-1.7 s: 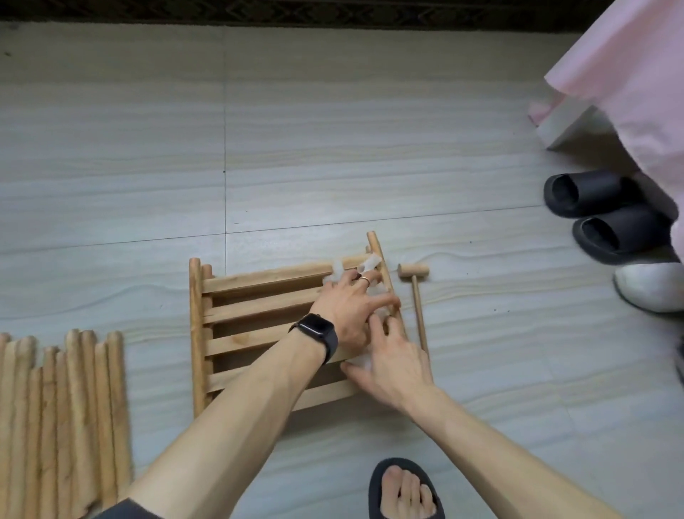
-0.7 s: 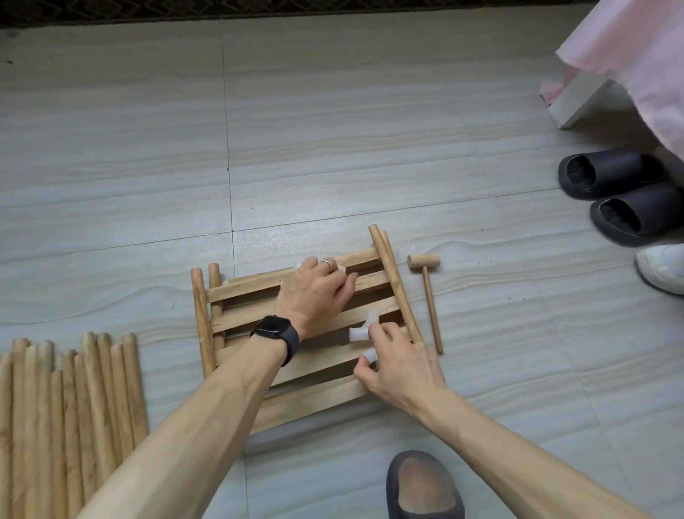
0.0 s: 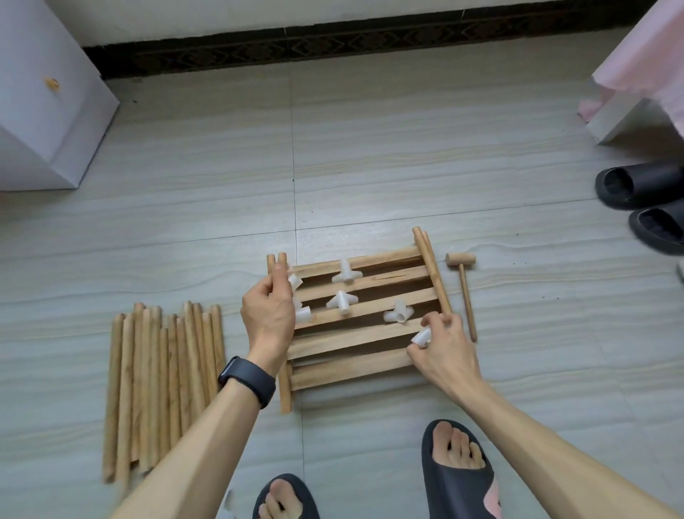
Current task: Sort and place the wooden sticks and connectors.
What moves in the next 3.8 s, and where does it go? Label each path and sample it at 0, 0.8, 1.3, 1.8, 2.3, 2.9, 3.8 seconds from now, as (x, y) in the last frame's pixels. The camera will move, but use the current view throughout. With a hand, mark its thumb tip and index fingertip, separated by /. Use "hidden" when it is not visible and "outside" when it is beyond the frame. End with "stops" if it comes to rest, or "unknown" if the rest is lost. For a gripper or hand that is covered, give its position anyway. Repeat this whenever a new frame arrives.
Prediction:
white plastic connector: (422, 337) (202, 455) (177, 512) hidden hidden hidden hidden
white plastic connector: (294, 282) outside outside hidden hidden hidden hidden
pair of white plastic connectors: (344, 287) (344, 287) (344, 287) (344, 287) (344, 287) (342, 272) (360, 270)
left hand: (277, 262)/(289, 301) outside (122, 513)/outside (157, 418)/(167, 420) (340, 312)/(331, 284) (347, 277)/(332, 247) (361, 268)/(352, 256)
right hand: (410, 343)/(421, 321) (195, 481)/(187, 449) outside/(164, 501) (227, 368)/(212, 356) (378, 309)/(395, 280) (397, 309)/(391, 296) (392, 310)/(392, 294)

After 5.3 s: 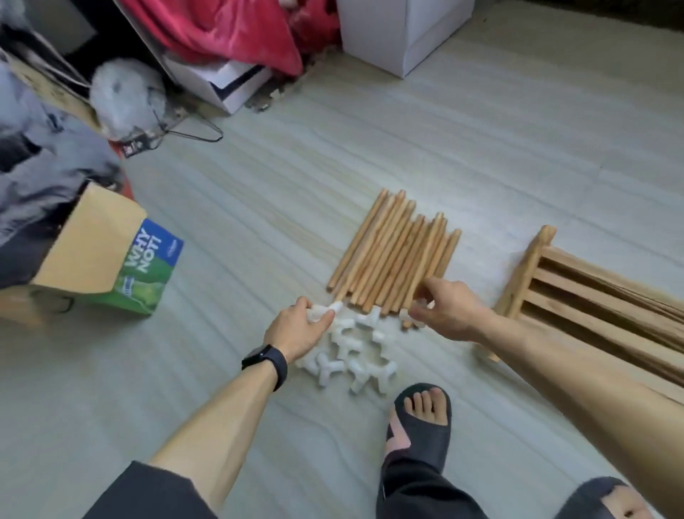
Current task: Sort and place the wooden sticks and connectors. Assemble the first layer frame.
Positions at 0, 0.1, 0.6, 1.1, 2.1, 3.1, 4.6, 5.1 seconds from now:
stack of slatted wooden panels: (609, 326) (609, 326) (609, 326) (609, 326) (583, 336) outside outside outside
slatted wooden panel: hidden hidden hidden hidden hidden (627, 349) (627, 349) (603, 342)
pair of white plastic connectors: (324, 312) (316, 320) (338, 323) hidden hidden hidden hidden hidden
white plastic connector: (413, 312) (386, 320) (378, 336) hidden hidden hidden hidden hidden
left hand: (331, 308)/(310, 306) (324, 319)/(304, 313) (322, 338)/(326, 302) (538, 235)/(552, 185) (523, 287)/(513, 271) outside (639, 326)/(657, 310) (498, 333)/(503, 300)
right hand: (410, 306)/(419, 301) (386, 318)/(394, 314) (393, 327)/(390, 310) outside outside outside outside (557, 375)/(554, 347)

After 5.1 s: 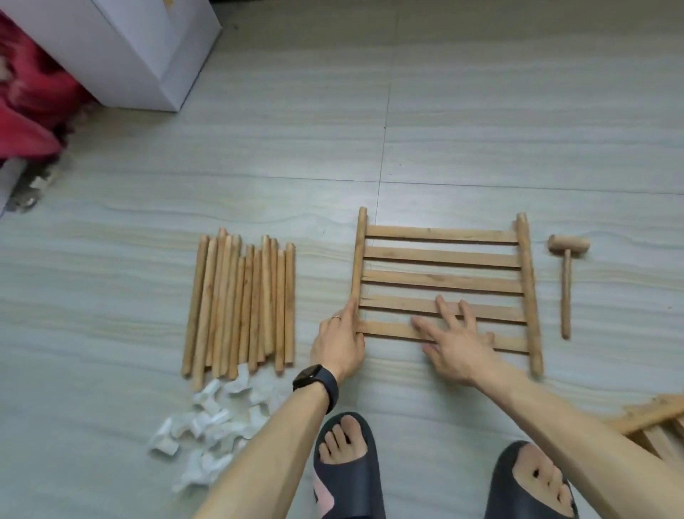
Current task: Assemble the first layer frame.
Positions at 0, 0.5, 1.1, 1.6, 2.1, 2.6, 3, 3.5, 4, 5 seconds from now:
short wooden stick: hidden hidden (323, 275) (417, 304) (427, 305) (430, 300) (433, 301) (444, 309) (459, 305) (416, 299)
short wooden stick: (290, 304) (290, 304) (290, 304) (290, 304) (320, 284) (416, 302) (427, 304) (437, 313) (450, 308) (414, 304)
short wooden stick: hidden hidden (287, 299) (287, 299) (287, 299) (287, 299) (292, 298) (293, 288) (404, 303) (341, 294)
short wooden stick: hidden hidden (281, 293) (281, 293) (281, 293) (281, 293) (281, 293) (290, 290) (308, 295) (325, 304)
left hand: (359, 331)/(351, 294) (266, 312)/(249, 309) (332, 291)/(336, 292) (398, 326)/(405, 321) (327, 301)/(319, 304) (409, 316)/(406, 308) (297, 312)/(276, 302) (294, 295)/(285, 295) (414, 305)/(400, 301) (339, 299)/(311, 287)
right hand: (423, 339)/(413, 312) (448, 349)/(407, 321) (431, 355)/(408, 323) (416, 300)/(423, 311) (422, 310)/(442, 300) (432, 299)/(439, 300) (424, 306)/(445, 294) (431, 313)/(456, 306) (446, 309)/(462, 302) (407, 307)/(418, 300)

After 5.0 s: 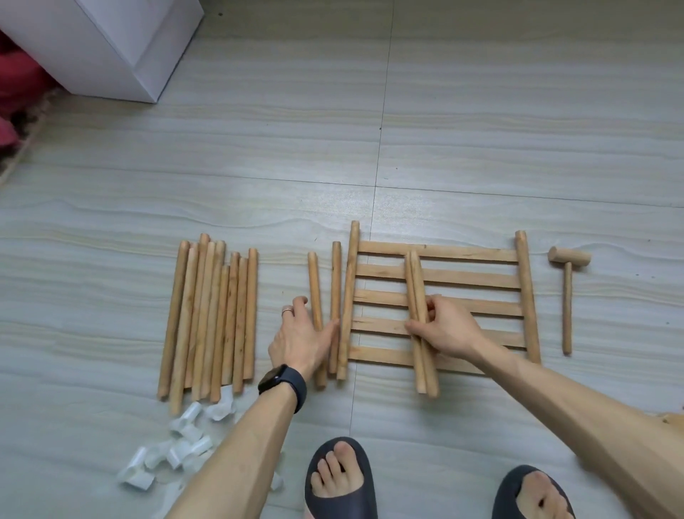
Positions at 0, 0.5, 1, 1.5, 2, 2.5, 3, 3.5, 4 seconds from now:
short wooden stick: (423, 323) (325, 312) (312, 299) stops
short wooden stick: (415, 321) (324, 314) (293, 308) stops
short wooden stick: (336, 307) (294, 305) (284, 308) stops
short wooden stick: (317, 318) (286, 308) (271, 315) stops
white three-way connector: hidden hidden hidden hidden (252, 419) (362, 284) (425, 270) (413, 283) (424, 259)
white three-way connector: hidden hidden hidden hidden (233, 401) (326, 301) (397, 289) (398, 306) (353, 265)
left hand: (334, 314)/(303, 300) (293, 317)/(280, 302) (228, 367)/(218, 348) (224, 407)/(214, 398) (234, 406)/(222, 397) (314, 291)/(326, 279) (425, 280)/(421, 267) (410, 284)/(417, 276) (362, 256)/(347, 248)
right hand: (406, 322)/(417, 315) (316, 312)/(325, 306) (301, 350)/(310, 322) (256, 441)/(248, 408) (253, 417)/(261, 406) (368, 267)/(373, 284) (426, 270)/(420, 281) (417, 276)/(414, 276) (427, 266)/(423, 251)

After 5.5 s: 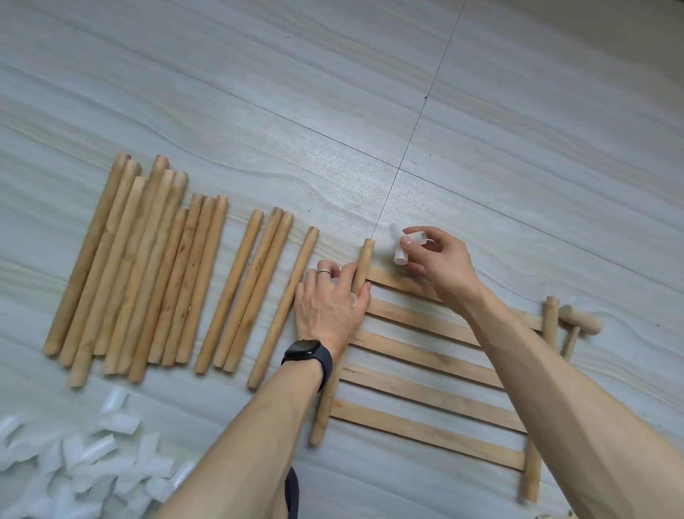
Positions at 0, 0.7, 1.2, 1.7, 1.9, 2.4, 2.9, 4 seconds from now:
white three-way connector: (406, 243) (390, 230) (376, 226) (373, 234) (370, 236) (364, 224) stops
white three-way connector: hidden (351, 299) (351, 299) (352, 298) (352, 298) (365, 261) (499, 312) (520, 320)
left hand: (362, 288)/(349, 278) (363, 286)/(350, 277) (363, 286)/(351, 276) (363, 283)/(351, 279) (363, 282)/(350, 275) (377, 245)/(362, 242) (469, 246)/(477, 300) (482, 299)/(465, 266)
right hand: (402, 240)/(403, 236) (390, 234)/(385, 223) (378, 224)/(373, 214) (391, 237)/(376, 228) (390, 240)/(370, 228) (447, 286)/(450, 263) (483, 305)/(481, 299) (494, 318)/(501, 303)

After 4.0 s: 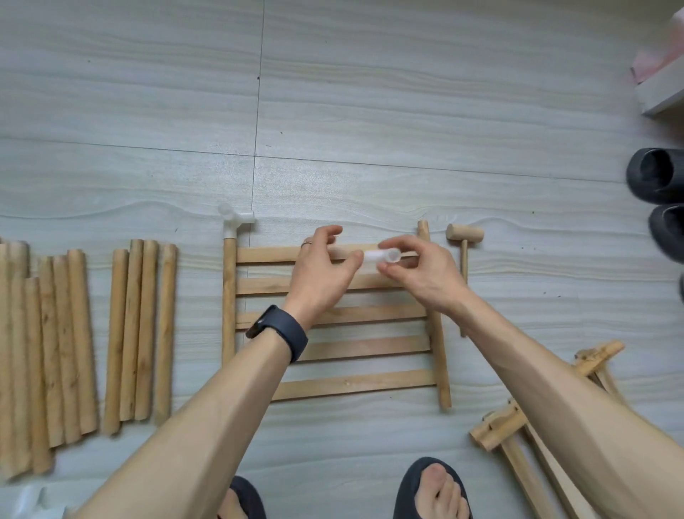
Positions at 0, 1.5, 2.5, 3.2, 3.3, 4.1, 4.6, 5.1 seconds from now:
slatted wooden panel: (333, 316) (333, 316) (333, 316) (333, 316) (333, 316) (333, 316) (335, 298) (339, 276)
white three-way connector: (383, 257) (415, 210) (390, 220) stops
white three-way connector: hidden hidden outside hidden hidden (304, 326) (301, 289) (298, 265)
white three-way connector: hidden hidden hidden hidden hidden (334, 342) (333, 305) (333, 305)
left hand: (361, 250)/(340, 225) (362, 311)/(341, 250) (12, 380)/outside outside outside (314, 343)/(300, 306) (307, 363)/(291, 307) (229, 323)/(221, 302)
right hand: (378, 263)/(379, 247) (420, 216)/(417, 206) (194, 403)/(210, 325) (195, 407)/(212, 327) (195, 409)/(214, 327) (356, 344)/(355, 331) (369, 363)/(364, 317) (300, 268)/(297, 251)

